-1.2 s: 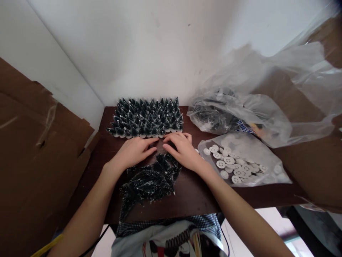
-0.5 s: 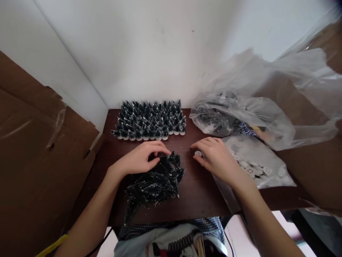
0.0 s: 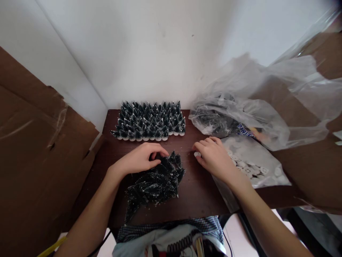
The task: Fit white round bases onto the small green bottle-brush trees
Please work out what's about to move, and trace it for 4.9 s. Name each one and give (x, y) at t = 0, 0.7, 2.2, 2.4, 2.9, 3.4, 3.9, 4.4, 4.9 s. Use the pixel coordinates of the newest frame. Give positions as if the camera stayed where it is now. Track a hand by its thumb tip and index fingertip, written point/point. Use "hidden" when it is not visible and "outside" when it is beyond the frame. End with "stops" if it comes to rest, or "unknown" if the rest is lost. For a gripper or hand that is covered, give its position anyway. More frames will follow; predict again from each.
white round base: (197, 154) (193, 153) (183, 151) (184, 150) (180, 152) (179, 152) (179, 152) (180, 149) (181, 140)
small green bottle-brush tree: hidden (153, 151) (152, 150) (154, 151) (154, 151) (155, 151) (164, 148) (161, 150) (159, 151)
left hand: (160, 161)/(169, 157) (164, 151)/(169, 149) (167, 150)/(172, 142) (169, 151)/(173, 141) (168, 151)/(173, 141) (169, 150)/(173, 140) (164, 146)/(170, 136) (163, 145)/(168, 135) (169, 152)/(172, 136)
right hand: (200, 153)/(196, 153) (193, 153)/(192, 150) (186, 152)/(181, 147) (187, 153)/(182, 148) (186, 153)/(180, 152) (182, 156)/(177, 151) (180, 155)/(175, 150) (180, 152)/(177, 147) (182, 144)/(180, 137)

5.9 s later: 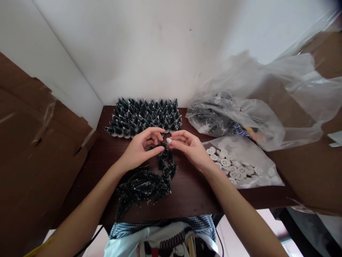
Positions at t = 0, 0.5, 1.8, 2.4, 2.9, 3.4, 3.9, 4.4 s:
small green bottle-brush tree: (153, 146) (152, 147) (153, 146) (154, 146) (154, 146) (155, 146) (155, 145) (160, 143)
left hand: (163, 148)/(165, 133) (164, 148)/(165, 133) (163, 147)/(165, 133) (163, 146)/(165, 133) (164, 146)/(165, 133) (164, 147)/(166, 135) (165, 146)/(166, 135) (159, 142)/(162, 129)
right hand: (171, 142)/(173, 137) (171, 144)/(173, 137) (170, 144)/(171, 137) (170, 144)/(172, 138) (169, 147)/(171, 139) (167, 148)/(170, 140) (167, 147)/(169, 141) (169, 143)/(170, 139)

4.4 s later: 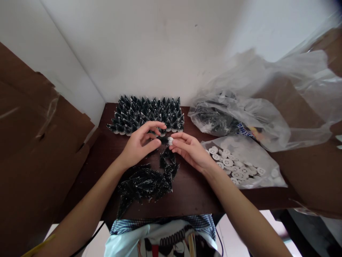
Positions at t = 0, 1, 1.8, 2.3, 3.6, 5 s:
small green bottle-brush tree: (162, 141) (158, 145) (159, 141) (161, 144) (169, 141) (172, 133)
left hand: (161, 140)/(164, 127) (166, 148)/(170, 130) (166, 146)/(166, 126) (163, 151)/(167, 128) (165, 147)/(165, 125) (160, 137)/(164, 131)
right hand: (171, 142)/(172, 137) (169, 144)/(168, 140) (168, 143)/(174, 136) (163, 151)/(162, 140) (171, 144)/(170, 142) (173, 138)/(172, 133)

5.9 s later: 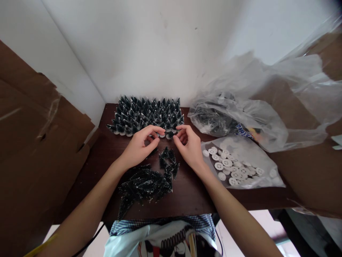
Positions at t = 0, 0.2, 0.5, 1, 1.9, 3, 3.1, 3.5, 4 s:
white round base: (201, 161) (201, 161) (201, 161) (201, 161) (201, 161) (201, 161) (201, 161) (200, 160) (188, 148)
small green bottle-brush tree: hidden hidden hidden hidden hidden (148, 150) (149, 149) (153, 149) (155, 145)
left hand: (160, 138)/(165, 133) (160, 138)/(165, 134) (160, 139)/(166, 134) (161, 139)/(166, 135) (164, 147)/(167, 144) (154, 156)/(158, 148) (153, 154)/(158, 147) (154, 152)/(164, 137) (159, 147)/(165, 142)
right hand: (176, 136)/(176, 129) (173, 136)/(171, 129) (174, 136)/(168, 131) (173, 137)/(172, 127) (177, 135)/(168, 128) (201, 139)/(195, 137) (210, 145)/(206, 143) (202, 164)/(198, 159) (188, 152)/(181, 147)

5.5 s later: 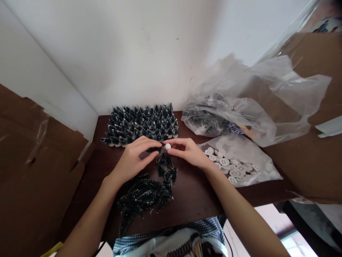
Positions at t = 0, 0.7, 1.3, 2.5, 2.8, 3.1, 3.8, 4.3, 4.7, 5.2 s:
white round base: (168, 146) (166, 148) (166, 148) (164, 153) (164, 155) (164, 155) (173, 142) stops
small green bottle-brush tree: (153, 150) (154, 150) (157, 148) (160, 147) (160, 148) (161, 149) (173, 133) (173, 139) stops
left hand: (158, 151)/(163, 147) (159, 152)/(165, 148) (158, 150)/(163, 140) (159, 151)/(152, 126) (160, 151)/(154, 125) (160, 152)/(154, 126) (156, 147)/(144, 118) (157, 147)/(146, 119) (156, 148)/(146, 120) (157, 148)/(148, 121)
right hand: (166, 152)/(162, 144) (166, 153)/(160, 145) (165, 154)/(163, 142) (163, 159)/(155, 139) (163, 160)/(153, 142) (163, 160)/(153, 142) (171, 145)/(174, 124) (173, 148)/(168, 133) (173, 145)/(169, 134) (175, 143)/(171, 132)

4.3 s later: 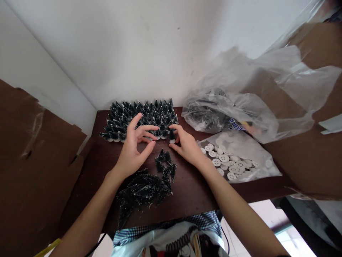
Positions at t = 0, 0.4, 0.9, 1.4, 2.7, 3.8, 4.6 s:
right hand: (172, 144)/(168, 128) (173, 140)/(169, 130) (174, 139)/(170, 128) (174, 139)/(171, 127) (175, 136)/(172, 126) (173, 141)/(176, 131) (175, 139)/(175, 131)

